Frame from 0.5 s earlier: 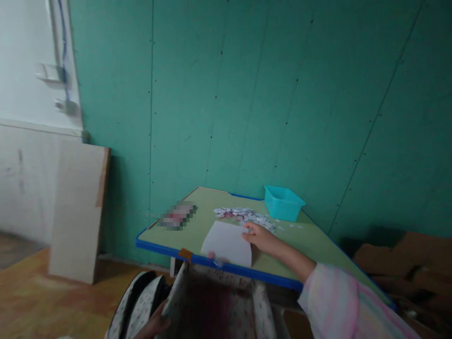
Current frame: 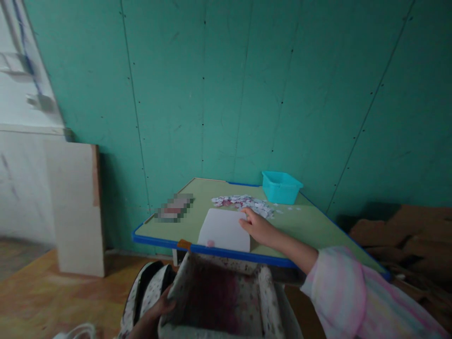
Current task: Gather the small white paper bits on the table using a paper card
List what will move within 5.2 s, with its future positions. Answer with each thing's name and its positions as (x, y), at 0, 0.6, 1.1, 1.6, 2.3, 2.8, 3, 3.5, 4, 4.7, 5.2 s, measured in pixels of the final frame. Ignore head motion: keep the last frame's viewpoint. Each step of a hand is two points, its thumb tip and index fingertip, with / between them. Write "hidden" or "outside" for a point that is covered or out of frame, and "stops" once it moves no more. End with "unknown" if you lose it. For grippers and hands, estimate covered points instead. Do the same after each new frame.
white paper card: (225, 230) (235, 216) (258, 207) (240, 191) (237, 201) (241, 199) (240, 200) (238, 211) stops
speckled rectangular bin: (220, 298) (217, 299) (219, 300) (221, 303) (220, 305) (225, 306) stops
left hand: (180, 300)/(189, 279) (177, 301)/(177, 308) (179, 303)/(186, 285) (180, 310)/(175, 310) (180, 309)/(186, 290) (183, 310)/(187, 307) (182, 311)/(188, 302) (179, 308)/(191, 294) (180, 311)/(193, 291) (181, 310)/(193, 290) (183, 309)/(191, 288)
right hand: (240, 222)/(238, 217) (252, 213)/(250, 205) (269, 204)/(269, 197) (250, 194)/(249, 188) (251, 199)/(248, 192) (255, 196)/(252, 189) (253, 198)/(251, 191) (249, 201)/(246, 197) stops

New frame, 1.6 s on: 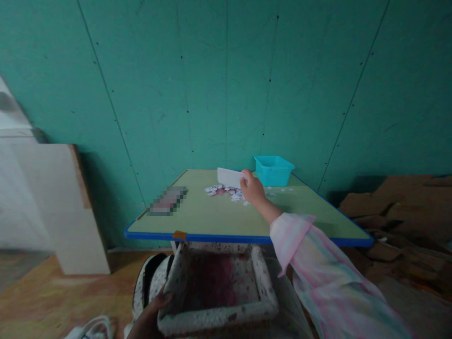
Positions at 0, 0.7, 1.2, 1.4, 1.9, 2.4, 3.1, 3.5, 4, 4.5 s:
white paper card: (231, 178) (229, 188) (233, 186) (232, 187) (230, 198) (230, 193) (230, 197) (229, 196) (231, 192) (224, 195)
left hand: (179, 296)/(174, 297) (179, 295)/(185, 277) (182, 296)/(186, 293) (182, 297)/(187, 288) (179, 294)/(190, 280) (180, 296)/(192, 277) (180, 296)/(192, 276) stops
right hand: (242, 180)/(240, 174) (242, 184)/(239, 178) (246, 181)/(242, 175) (244, 183)/(242, 177) (241, 187)/(238, 183) (241, 186)/(240, 181) (241, 188)/(238, 184) (241, 188)/(238, 184) (241, 188)/(241, 183) (235, 190)/(235, 184)

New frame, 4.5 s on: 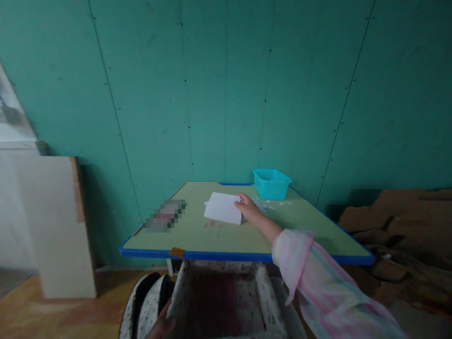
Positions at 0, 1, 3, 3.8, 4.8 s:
white paper card: (223, 208) (222, 222) (221, 232) (221, 233) (242, 194)
right hand: (235, 203)/(234, 197) (231, 211)/(227, 203) (235, 227)/(233, 222) (234, 226)/(231, 219) (248, 189)/(247, 188)

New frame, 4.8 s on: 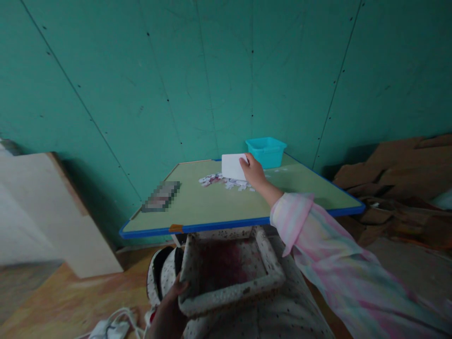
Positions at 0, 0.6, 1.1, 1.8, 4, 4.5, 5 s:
white paper card: (234, 167) (230, 169) (230, 173) (231, 174) (218, 169) (214, 197) (216, 183)
pile of small white paper bits: (227, 182) (225, 182) (210, 180) (210, 181) (220, 180) (222, 176) (222, 176)
right hand: (240, 160)/(239, 160) (237, 162)/(236, 160) (238, 162)/(239, 165) (239, 162)/(239, 165) (225, 165)/(225, 161) (232, 197)/(229, 197) (226, 186)/(224, 183)

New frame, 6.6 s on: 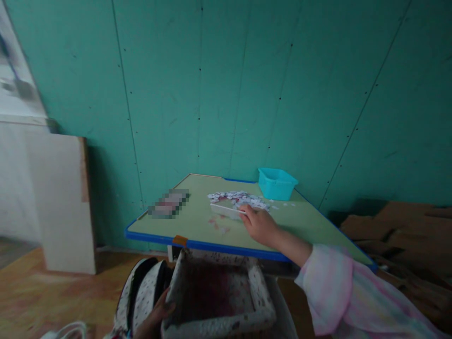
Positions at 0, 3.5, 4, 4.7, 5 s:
white paper card: (228, 210) (232, 211) (231, 218) (231, 223) (229, 224)
speckled rectangular bin: hidden (221, 295) (223, 297) (230, 300) (230, 299)
right hand: (242, 214)/(239, 210) (243, 209)/(237, 201) (243, 213)/(237, 205) (241, 218)/(235, 209) (239, 219)/(235, 211)

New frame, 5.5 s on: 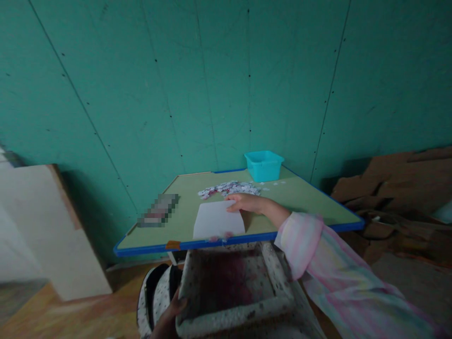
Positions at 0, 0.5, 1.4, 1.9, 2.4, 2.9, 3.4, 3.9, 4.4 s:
white paper card: (218, 219) (218, 225) (219, 207) (230, 183) (214, 190) (219, 189) (225, 187) (223, 191) (223, 202)
speckled rectangular bin: (233, 284) (231, 284) (228, 287) stops
pile of small white paper bits: (230, 189) (230, 189) (230, 189) (223, 196) (218, 196) (219, 199) (219, 199) (218, 199) (216, 192)
right hand: (227, 213)/(223, 207) (226, 216)/(221, 212) (229, 198)/(226, 191) (238, 183)/(234, 179) (225, 191)/(219, 189) (228, 186)/(224, 181) (233, 186)/(229, 181) (232, 190)/(228, 186) (232, 200)/(227, 194)

